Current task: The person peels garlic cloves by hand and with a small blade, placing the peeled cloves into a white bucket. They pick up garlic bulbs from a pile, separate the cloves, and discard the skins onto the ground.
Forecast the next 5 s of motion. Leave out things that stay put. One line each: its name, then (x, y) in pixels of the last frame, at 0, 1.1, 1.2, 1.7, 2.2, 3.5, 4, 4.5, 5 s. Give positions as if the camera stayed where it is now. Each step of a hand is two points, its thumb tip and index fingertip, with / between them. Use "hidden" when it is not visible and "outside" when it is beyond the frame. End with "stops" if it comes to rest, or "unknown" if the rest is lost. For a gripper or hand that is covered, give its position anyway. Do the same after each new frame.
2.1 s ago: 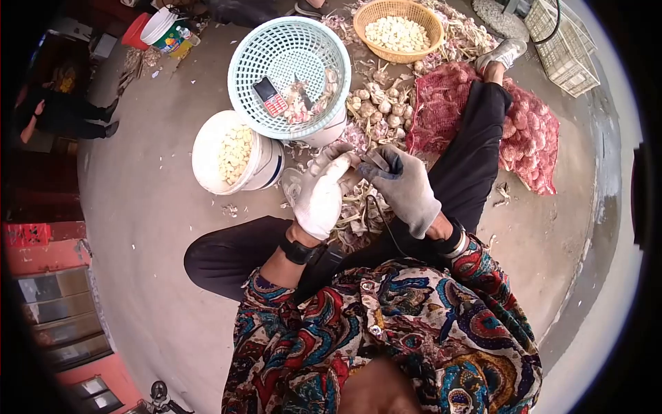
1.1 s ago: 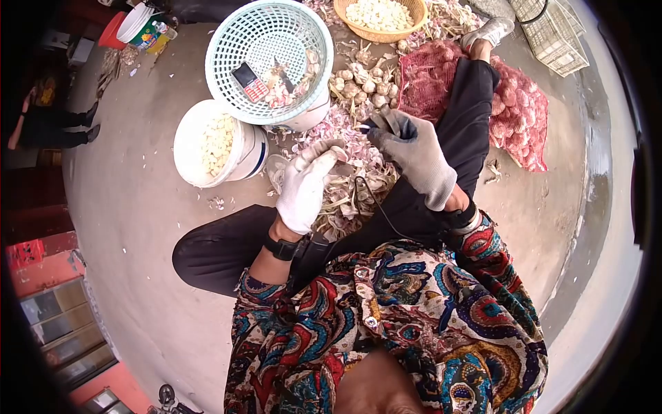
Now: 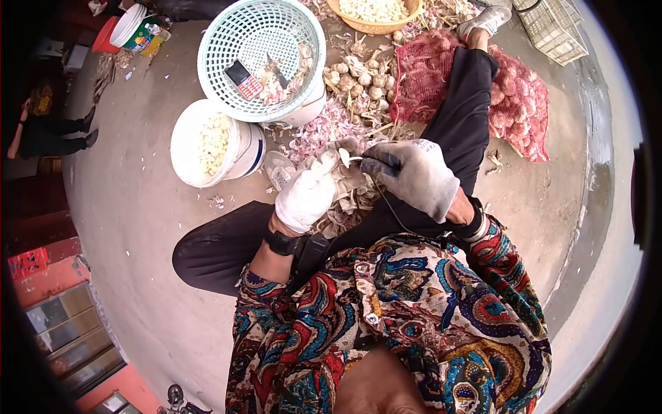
small metal blade: (359, 157) (394, 128) (388, 137) (391, 128) (385, 134) (373, 161) (373, 156) (381, 133) (379, 146)
garlic clove: (343, 156) (350, 156) (350, 155) (343, 154) (360, 151) (357, 159) (357, 163) (354, 166) (360, 167)
left hand: (333, 158)/(349, 149) (336, 155)/(348, 141) (335, 153)/(347, 139) (337, 153)/(347, 140) (348, 153)/(359, 140) (350, 160)/(358, 147) (348, 162)/(358, 148) (353, 172)/(354, 144) (362, 178)/(362, 128)
right hand: (372, 168)/(370, 157) (378, 138)/(387, 146) (374, 145)/(383, 149) (375, 139)/(394, 149) (376, 143)/(387, 151) (383, 167)/(390, 164) (381, 171)/(384, 158) (387, 147)/(392, 135) (365, 162)/(368, 158)

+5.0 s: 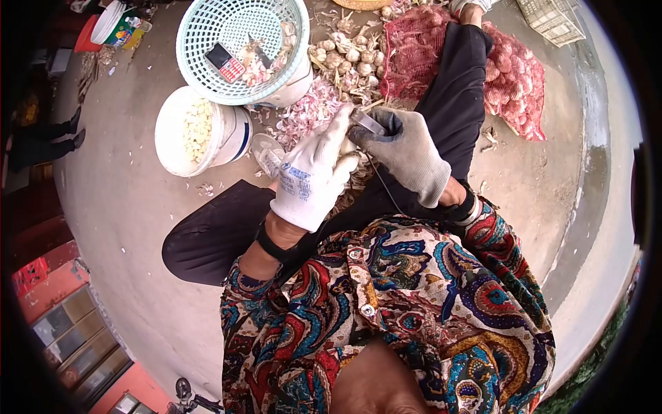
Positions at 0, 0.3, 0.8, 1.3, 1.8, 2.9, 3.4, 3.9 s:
small metal blade: (368, 123) (372, 120) (384, 111) (362, 110) (360, 109) (335, 150) (339, 160) (353, 143)
garlic clove: hidden hidden hidden hidden hidden (324, 137) (322, 156) (327, 152)
left hand: (351, 158)/(348, 104) (355, 159)/(343, 107) (336, 145)/(333, 120) (198, 100)/(209, 91) (259, 66)/(254, 64) (313, 161)/(323, 148) (314, 154)/(319, 148) (314, 151)/(324, 144)
right hand: (354, 140)/(358, 136) (358, 135)/(361, 133) (373, 131)/(374, 131) (357, 122)/(360, 127) (363, 120)/(365, 126) (356, 160)/(344, 138) (357, 171)/(349, 154) (371, 152)/(365, 137)

